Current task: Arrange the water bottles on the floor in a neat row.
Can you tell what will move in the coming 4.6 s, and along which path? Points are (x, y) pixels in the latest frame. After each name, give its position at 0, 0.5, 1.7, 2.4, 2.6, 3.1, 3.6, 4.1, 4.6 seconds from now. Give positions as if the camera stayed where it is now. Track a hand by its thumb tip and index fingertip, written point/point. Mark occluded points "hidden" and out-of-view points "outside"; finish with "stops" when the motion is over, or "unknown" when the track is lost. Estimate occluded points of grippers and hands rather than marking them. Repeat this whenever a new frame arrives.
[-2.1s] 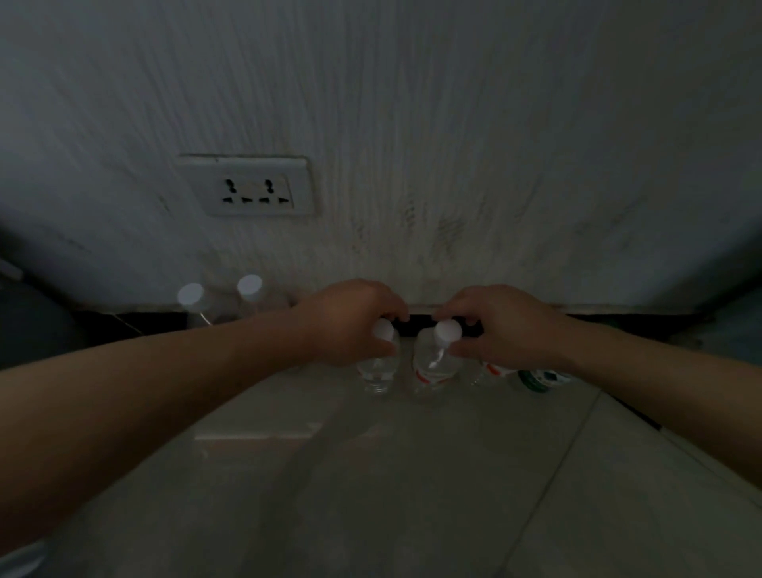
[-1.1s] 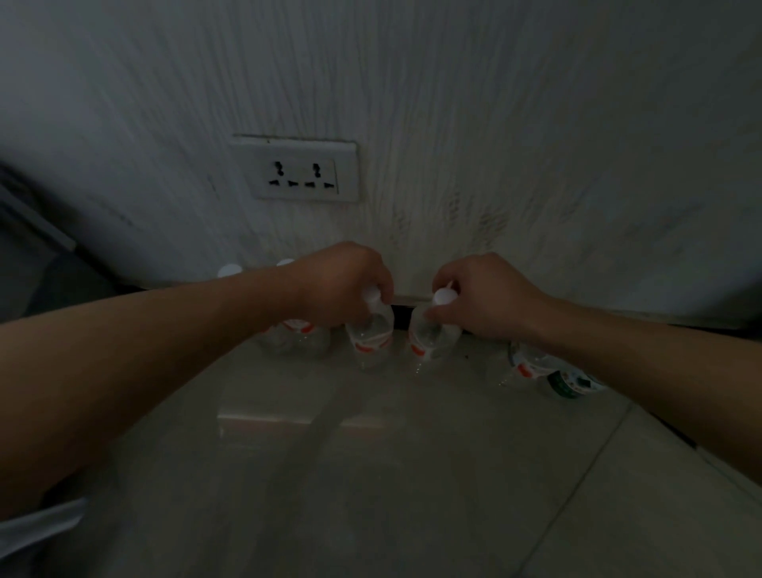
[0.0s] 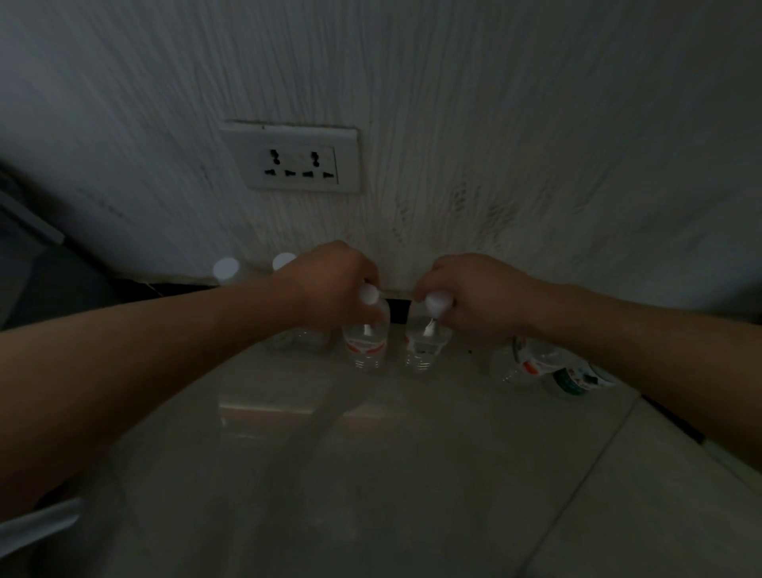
clear water bottle with white cap and red label: (366, 329) (362, 323) (363, 326) (358, 324) (353, 314) (343, 308) (339, 309) (339, 309) (355, 309)
clear water bottle with white cap and red label: (427, 333) (429, 326) (432, 333) (419, 325) (406, 320) (387, 311) (383, 311) (384, 310) (398, 312)
left hand: (383, 309)/(367, 299) (362, 303)/(380, 286) (364, 296)/(378, 284) (355, 297)/(376, 285) (354, 283)/(373, 267) (343, 272)/(360, 264) (341, 273)/(355, 266) (340, 288)/(357, 266) (371, 300)/(374, 251)
right hand: (435, 313)/(417, 299) (416, 311)/(431, 293) (436, 316)/(425, 297) (418, 307)/(414, 284) (405, 301)/(409, 282) (389, 285)/(402, 282) (384, 287)/(393, 279) (382, 292)/(386, 275) (389, 308)/(394, 251)

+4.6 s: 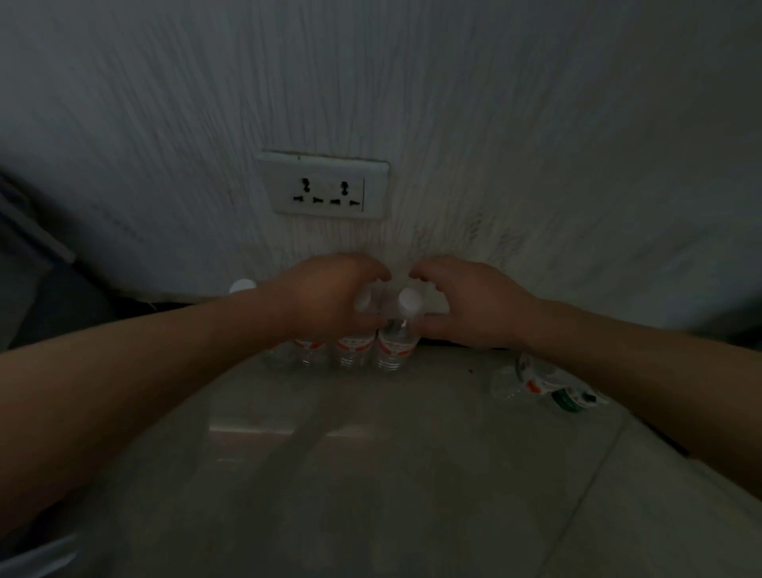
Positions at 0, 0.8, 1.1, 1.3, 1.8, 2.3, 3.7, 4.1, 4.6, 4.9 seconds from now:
clear water bottle with white cap and red label: (533, 377) (533, 377) (534, 365) (530, 369) (514, 364) (472, 357) (460, 350) (461, 348) stops
water bottle with green cap and green label: (579, 396) (579, 396) (582, 376) (580, 374) (563, 371) (520, 357) (505, 353) (502, 354) stops
left hand: (390, 320)/(390, 273) (563, 356)/(559, 282) (594, 363)/(602, 321) (591, 366)/(599, 337) (567, 355)/(562, 334) (514, 349)/(511, 328) (486, 334)/(496, 313) (477, 330)/(495, 325) (500, 332)/(481, 315) (489, 323)/(478, 309)
right hand: (408, 328)/(410, 273) (611, 375)/(593, 289) (641, 382)/(618, 320) (649, 380)/(629, 338) (624, 367)/(610, 338) (569, 354)/(555, 319) (539, 350)/(528, 319) (537, 349)/(525, 318) stops

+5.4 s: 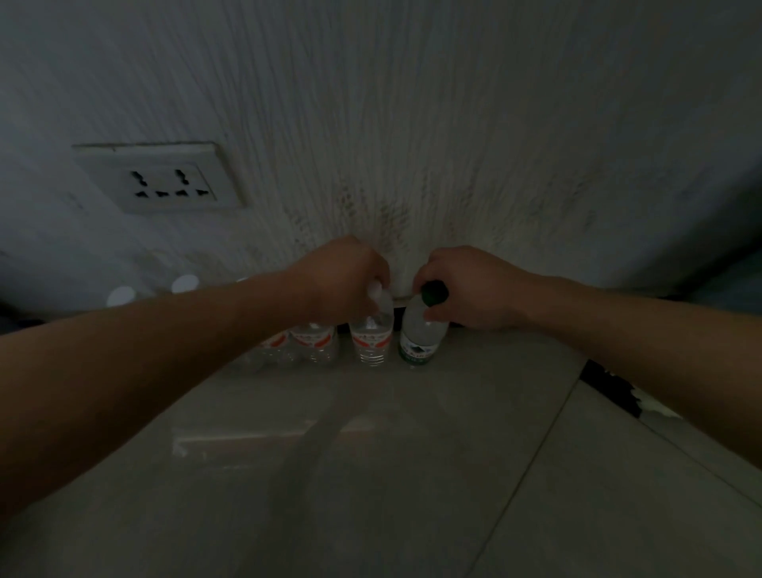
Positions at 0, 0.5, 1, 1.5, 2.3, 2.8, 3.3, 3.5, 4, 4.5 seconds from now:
clear water bottle with white cap and red label: (371, 325) (364, 323) (355, 323) stops
water bottle with green cap and green label: (423, 324) (414, 322) (402, 318) stops
left hand: (375, 298)/(381, 283) (363, 295)/(377, 284) (357, 293)/(369, 281) (360, 297)/(368, 279) (366, 307)/(368, 282) (361, 310)/(370, 276) (328, 312)/(341, 279) (316, 310)/(328, 282) (318, 310)/(326, 286) (323, 313)/(327, 275)
right hand: (421, 315)/(412, 285) (411, 314)/(403, 282) (399, 312)/(391, 280) (394, 308)/(386, 278) (404, 311)/(393, 277) (406, 311)/(392, 272) (404, 312)/(391, 276) (405, 312)/(394, 277) (407, 312)/(394, 277) (407, 310)/(395, 266)

